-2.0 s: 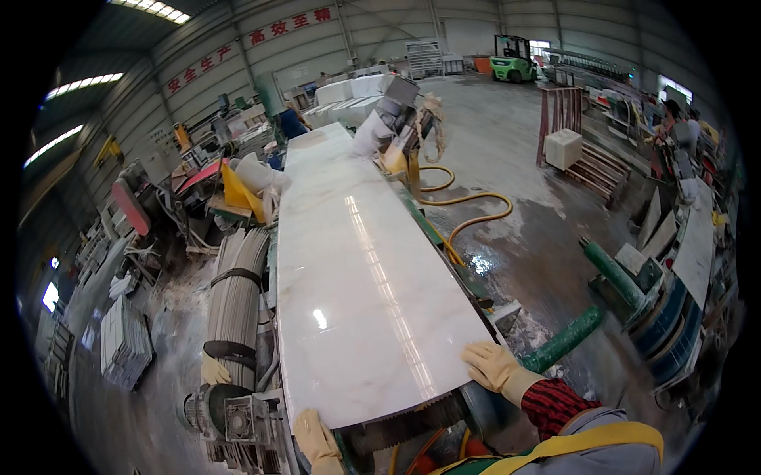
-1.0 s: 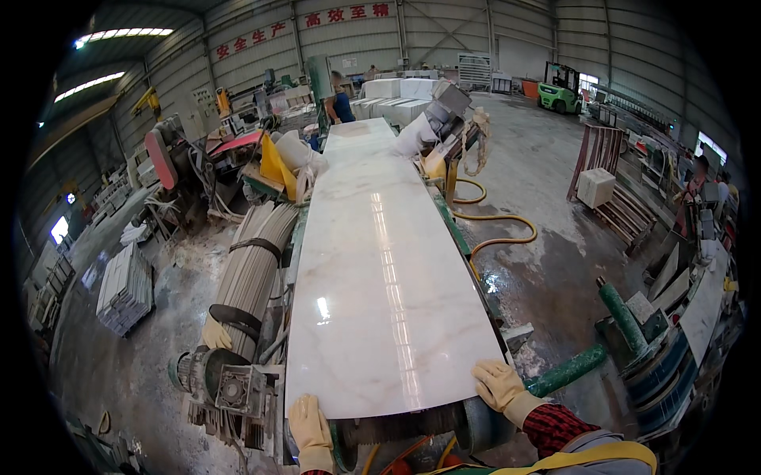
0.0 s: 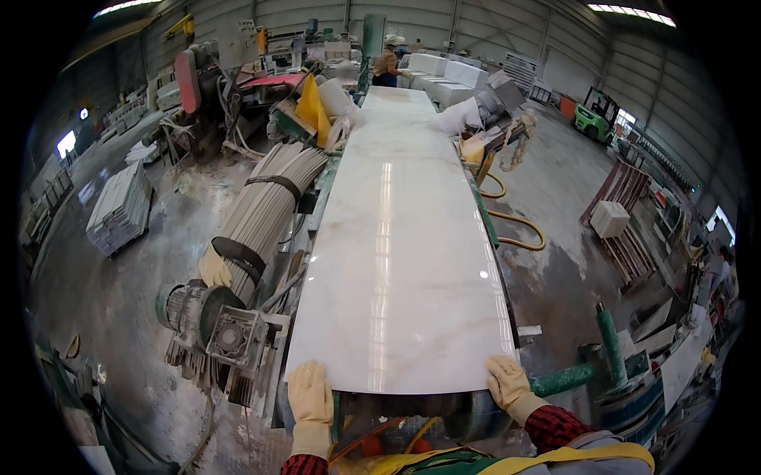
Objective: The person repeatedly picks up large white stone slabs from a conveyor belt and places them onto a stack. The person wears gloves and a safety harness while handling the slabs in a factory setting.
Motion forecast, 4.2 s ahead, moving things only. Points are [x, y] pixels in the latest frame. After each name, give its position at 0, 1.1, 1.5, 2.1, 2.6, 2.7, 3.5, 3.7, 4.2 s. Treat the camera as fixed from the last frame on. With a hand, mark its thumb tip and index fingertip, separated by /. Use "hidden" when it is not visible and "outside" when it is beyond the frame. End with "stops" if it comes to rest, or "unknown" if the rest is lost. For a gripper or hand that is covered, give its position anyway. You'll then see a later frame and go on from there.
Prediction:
left hand: [326, 383]/[321, 367] [328, 393]/[325, 377] [322, 389]/[318, 371] [335, 350]/[327, 329] [330, 350]/[323, 331] [329, 351]/[322, 332] [330, 355]/[325, 337] stops
right hand: [491, 379]/[490, 365] [481, 354]/[485, 335] [476, 352]/[479, 336] [477, 356]/[480, 340] [478, 356]/[480, 341] [478, 357]/[481, 342] [480, 360]/[483, 345] stops

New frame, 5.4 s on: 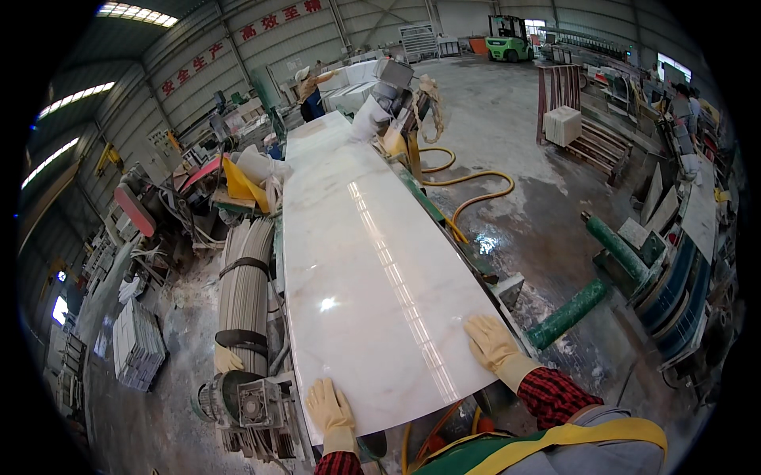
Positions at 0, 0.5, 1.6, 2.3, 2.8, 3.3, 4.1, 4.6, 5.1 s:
white marble slab: [391, 353] [396, 354] [396, 372] [418, 395] [478, 372] [650, 296] [682, 309] [697, 271] [700, 260]
left hand: [340, 393]/[328, 381] [341, 394]/[329, 382] [365, 408]/[356, 392] [371, 385]/[360, 379] [376, 388]/[356, 394] [574, 311]/[565, 326] [645, 300]/[634, 310] [638, 309]/[629, 324] [644, 296]/[639, 309]
right hand: [473, 342]/[469, 326] [483, 352]/[481, 334] [432, 401]/[430, 398] [451, 436]/[447, 437] [485, 436]/[476, 417] [645, 334]/[642, 327] [675, 340]/[677, 337] [668, 366]/[661, 368] [677, 351]/[667, 357]

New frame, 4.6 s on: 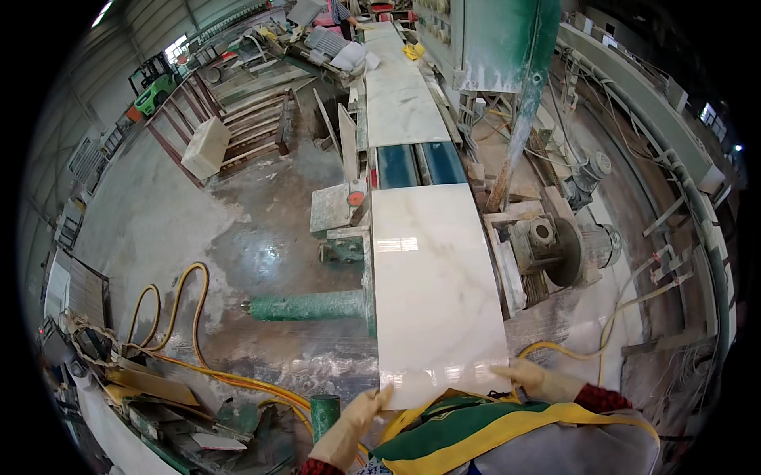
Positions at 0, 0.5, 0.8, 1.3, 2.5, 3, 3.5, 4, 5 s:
white marble slab: [435, 285] [433, 226] [431, 223] [429, 212] [414, 211] stops
left hand: [388, 378]/[395, 388] [386, 332]/[395, 341] [396, 325]/[408, 332] [395, 307]/[406, 314] [391, 474]/[401, 472] outside outside outside outside
right hand: [495, 361]/[488, 361] [496, 314]/[487, 326] [486, 309]/[470, 323] [485, 291]/[469, 308] [409, 349]/[412, 366] [378, 439]/[385, 441] outside outside outside

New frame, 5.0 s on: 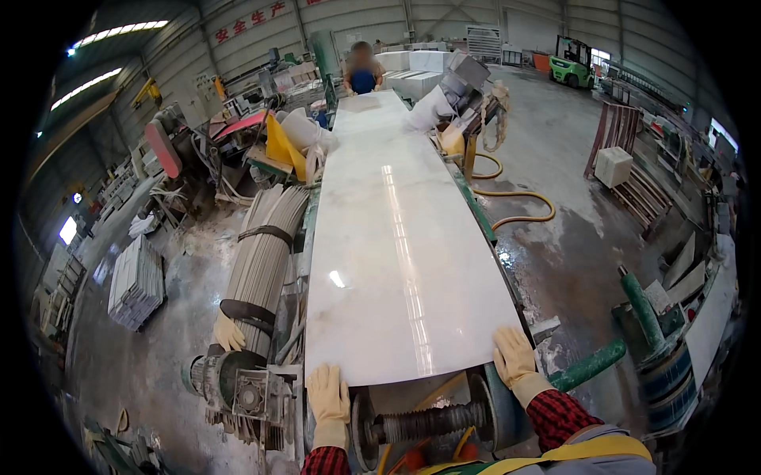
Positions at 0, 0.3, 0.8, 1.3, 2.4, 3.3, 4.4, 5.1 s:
left hand: [343, 383]/[335, 368] [341, 382]/[333, 367] [342, 387]/[333, 369] [341, 386]/[333, 370] [341, 391]/[332, 374] [341, 394]/[332, 377] [340, 400]/[332, 383] [343, 403]/[333, 387]
right hand: [496, 351]/[497, 335] [495, 350]/[497, 337] [501, 349]/[501, 340] [501, 350]/[500, 342] [502, 356]/[502, 347] [502, 361]/[502, 351] [504, 365]/[504, 356] [505, 368]/[504, 355]

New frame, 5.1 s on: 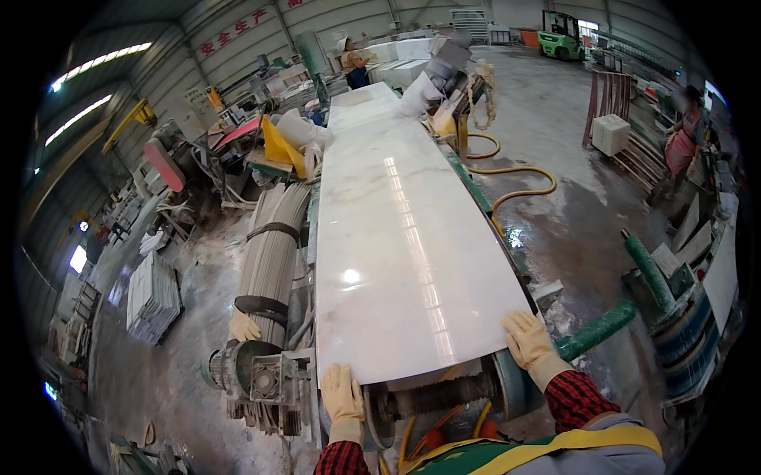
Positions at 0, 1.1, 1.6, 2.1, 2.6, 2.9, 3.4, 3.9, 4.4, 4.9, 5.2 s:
left hand: [356, 383]/[346, 368] [355, 387]/[345, 372] [354, 390]/[345, 374] [354, 392]/[345, 377] [355, 394]/[345, 380] [355, 395]/[346, 379] [355, 398]/[345, 383] [356, 400]/[345, 384] [358, 402]/[346, 386] stops
right hand: [509, 336]/[507, 322] [510, 342]/[509, 329] [510, 344]/[509, 330] [512, 345]/[510, 334] [512, 348]/[510, 336] [513, 349]/[512, 337] [513, 351]/[511, 339] [514, 353]/[513, 341] [515, 355]/[515, 344] stops

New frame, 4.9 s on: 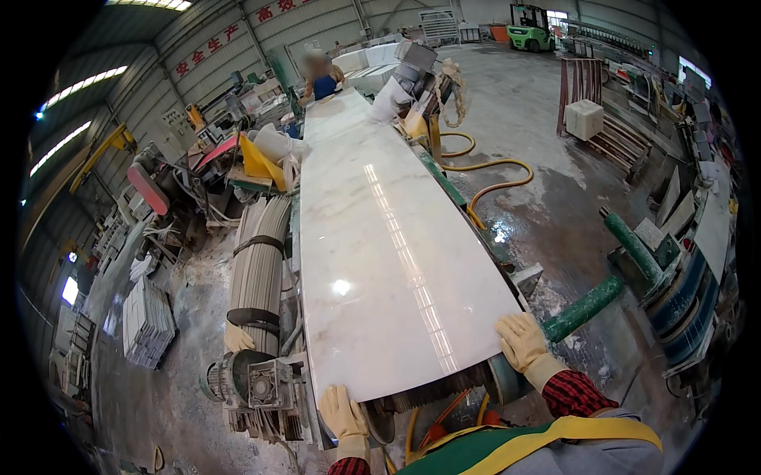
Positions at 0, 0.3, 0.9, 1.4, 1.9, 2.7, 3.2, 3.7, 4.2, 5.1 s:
white marble slab: [402, 319] [402, 319] [402, 319] [406, 330] [405, 321] [410, 323] [405, 336] [407, 339] [405, 348] [404, 396]
left hand: [355, 402]/[342, 389] [355, 402]/[343, 389] [357, 405]/[343, 392] [346, 390]/[334, 374] [350, 378]/[333, 362] [348, 384]/[333, 369] [353, 381]/[337, 366] [349, 412]/[338, 394] [344, 392]/[337, 374] [349, 398]/[343, 378]
right hand: [503, 341]/[502, 329] [504, 343]/[502, 331] [506, 345]/[504, 333] [501, 342]/[499, 327] [486, 320]/[484, 300] [475, 292]/[473, 274] [506, 347]/[507, 324] [509, 395]/[510, 384] [457, 369]/[451, 369] [485, 415]/[479, 413]

